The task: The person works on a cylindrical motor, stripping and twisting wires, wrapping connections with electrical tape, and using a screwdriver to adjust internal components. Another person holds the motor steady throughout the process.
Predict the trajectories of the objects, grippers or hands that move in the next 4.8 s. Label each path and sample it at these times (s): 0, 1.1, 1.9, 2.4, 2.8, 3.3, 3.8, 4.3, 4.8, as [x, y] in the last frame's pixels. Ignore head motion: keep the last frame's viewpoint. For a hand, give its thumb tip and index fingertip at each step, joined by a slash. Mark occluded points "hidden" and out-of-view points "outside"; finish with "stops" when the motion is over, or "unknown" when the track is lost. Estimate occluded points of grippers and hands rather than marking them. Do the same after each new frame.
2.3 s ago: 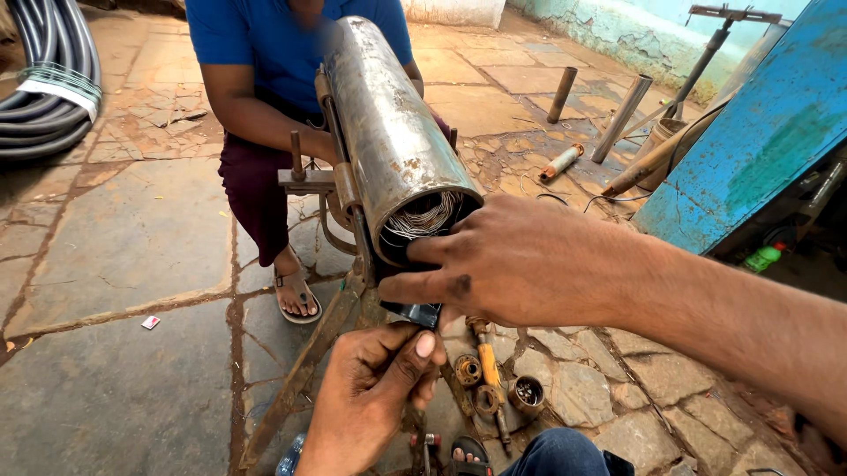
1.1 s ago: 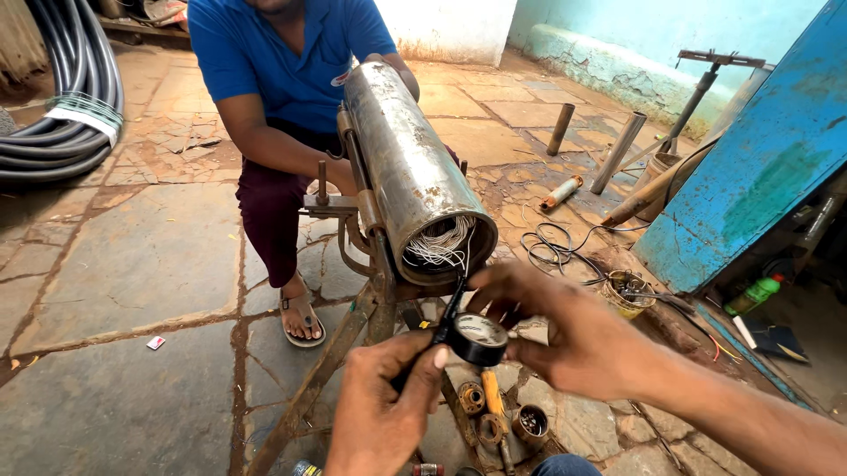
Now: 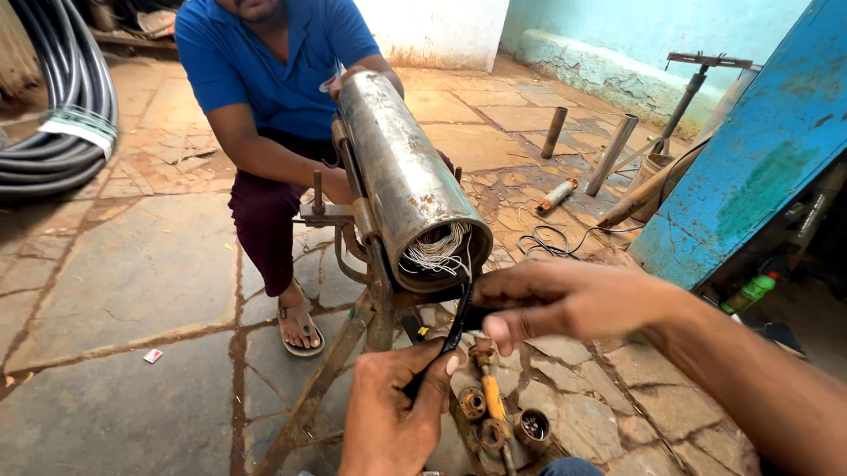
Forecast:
black electrical tape roll: [482, 319] [489, 324] [468, 308] [400, 306] [414, 299] [450, 318] hidden hidden hidden
black motor power cable: [454, 331] [446, 337] [438, 324] [443, 342] [411, 335] [426, 315] [409, 326] [420, 325] [402, 348]
left hand: [449, 358]/[462, 345] [448, 353]/[450, 328] [443, 334]/[448, 326] [454, 338]/[447, 351] [437, 329]/[440, 330] [427, 325]/[431, 313] [432, 330]/[430, 317] [436, 319]/[435, 318] [419, 308]/[421, 258]
right hand: [501, 354]/[467, 332] [475, 319]/[454, 324] [473, 301]/[438, 301] [393, 282]/[432, 303] [412, 273]/[425, 298] [453, 297]/[434, 290] [702, 461]/outside [416, 450]/[415, 447] [429, 381]/[429, 352]

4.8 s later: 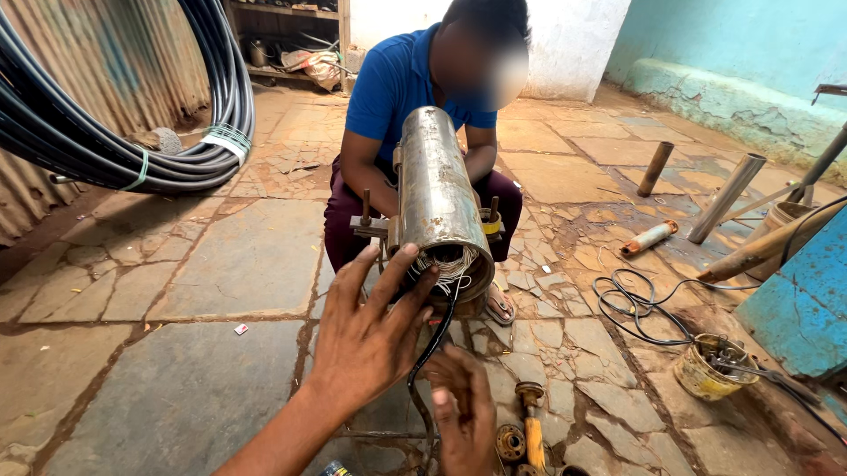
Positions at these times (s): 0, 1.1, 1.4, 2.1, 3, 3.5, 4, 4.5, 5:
black motor power cable: [426, 354] [473, 340] [471, 335] [474, 336] [474, 335] [473, 334] [449, 362] [449, 343] [438, 295]
left hand: [427, 314]/[433, 271] [418, 305]/[437, 274] [421, 297]/[426, 280] [416, 294]/[423, 293] [417, 291]/[441, 293] [435, 326]/[443, 297] [433, 385]/[446, 353] [452, 337]/[459, 299] [437, 302]/[440, 261]
right hand: [444, 390]/[452, 364] [469, 357]/[481, 329] [465, 354]/[481, 324] [466, 349]/[480, 322] [466, 346]/[479, 320] [467, 345]/[477, 319] [481, 339]/[486, 313] [465, 300]/[446, 269] [460, 271]/[461, 260]

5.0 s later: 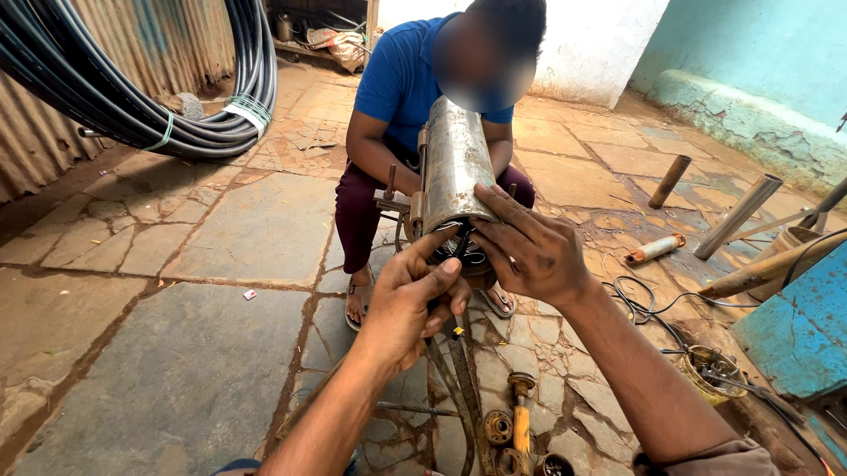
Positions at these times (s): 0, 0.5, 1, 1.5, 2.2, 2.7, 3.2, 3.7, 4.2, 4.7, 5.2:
black motor power cable: [457, 258] [450, 248] [450, 236] [446, 225] [452, 203] [448, 213] [432, 248] [424, 235] [433, 354] [452, 313] [482, 309]
left hand: [456, 261]/[460, 229] [441, 265]/[442, 238] [433, 269]/[439, 233] [425, 257]/[434, 229] [432, 238]/[436, 221] [423, 228]/[427, 227] [435, 225]/[444, 216] [430, 217]/[423, 192] [435, 211]/[427, 197] [440, 227]/[440, 198] [434, 234]/[422, 197]
right hand: [478, 240]/[480, 229] [465, 242]/[451, 212] [462, 248]/[448, 210] [460, 226]/[458, 206] [471, 209]/[473, 191] [468, 213]/[470, 194] [463, 206]/[468, 195] [468, 202]/[468, 196] [488, 271]/[511, 245] [439, 315]/[447, 299] [459, 303]/[468, 291]

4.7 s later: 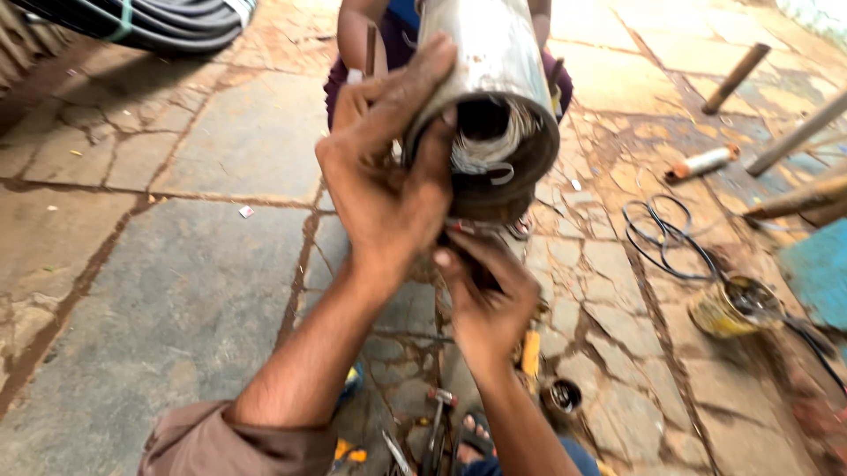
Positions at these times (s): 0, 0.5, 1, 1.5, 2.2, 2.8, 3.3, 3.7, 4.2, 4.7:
black motor power cable: [457, 251] [502, 248] [478, 220] [524, 214] [517, 257] [636, 259] [529, 259] [496, 224] [504, 213] [678, 325]
left hand: [442, 118]/[442, 61] [433, 130]/[414, 64] [438, 113]/[405, 56] [469, 134]/[426, 55] [436, 128]/[423, 65] [431, 184]/[397, 70] [421, 187]/[398, 78] [436, 175]/[400, 60] [445, 175]/[378, 64] [416, 166]/[384, 73]
right hand: [440, 249]/[451, 229] [467, 236]/[482, 219] [485, 238]/[501, 217] [526, 234]/[544, 215] [486, 230]/[495, 215] [490, 216]/[485, 188] [517, 256]/[518, 227] [521, 264]/[508, 232] [531, 246]/[515, 219] [519, 262]/[478, 166]

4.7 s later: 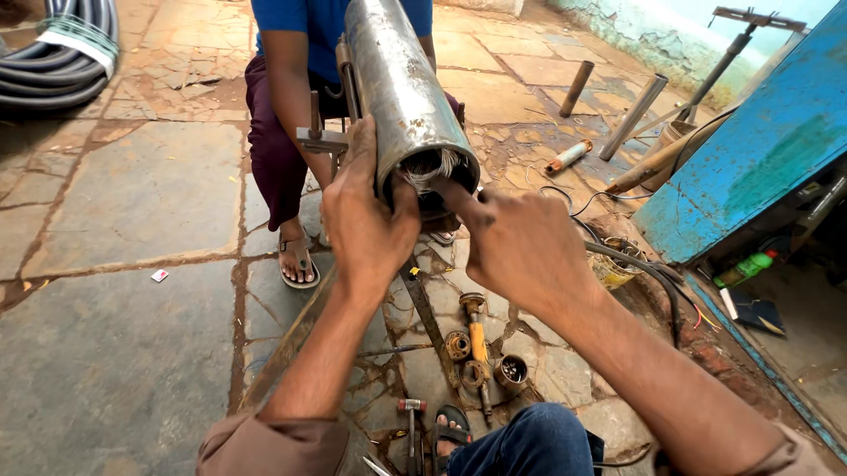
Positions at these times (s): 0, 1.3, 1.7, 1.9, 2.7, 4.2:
black motor power cable: [596, 249] [602, 254] [599, 251] [598, 242] [593, 244] [555, 261]
left hand: [394, 181]/[360, 114] [397, 176]/[370, 114] [412, 176]/[364, 115] [414, 182]/[364, 118] [409, 169]/[356, 108] [405, 195]/[381, 103]
right hand: [486, 237]/[441, 172] [478, 252]/[435, 183] [472, 261]/[448, 167] [470, 260]/[450, 171] [461, 238]/[446, 176] [451, 216]/[436, 200]

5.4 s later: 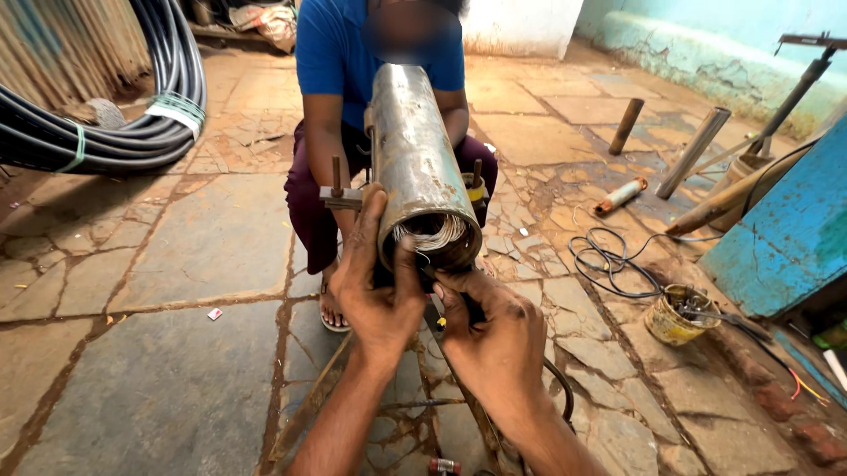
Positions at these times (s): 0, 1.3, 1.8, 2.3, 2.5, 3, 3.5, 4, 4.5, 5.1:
black motor power cable: [470, 304] [492, 295] [460, 311] [432, 347] [428, 336] [430, 331] [434, 334] [444, 338] [489, 330] [489, 294]
left hand: [401, 233]/[376, 189] [402, 277]/[378, 251] [435, 325]/[435, 343] [416, 327]/[435, 323] [417, 327]/[437, 324] [417, 327]/[438, 321] [421, 327]/[443, 325] [429, 325]/[447, 322] [412, 269]/[351, 225] [408, 242]/[378, 187]
right hand: [445, 289]/[445, 276] [478, 297]/[486, 272] [461, 318]/[480, 300] [423, 264]/[439, 267] [418, 265]/[439, 267] [414, 254]/[440, 254] [419, 256]/[447, 262] [477, 374]/[490, 343] [526, 366]/[521, 329] [526, 321]/[512, 293]

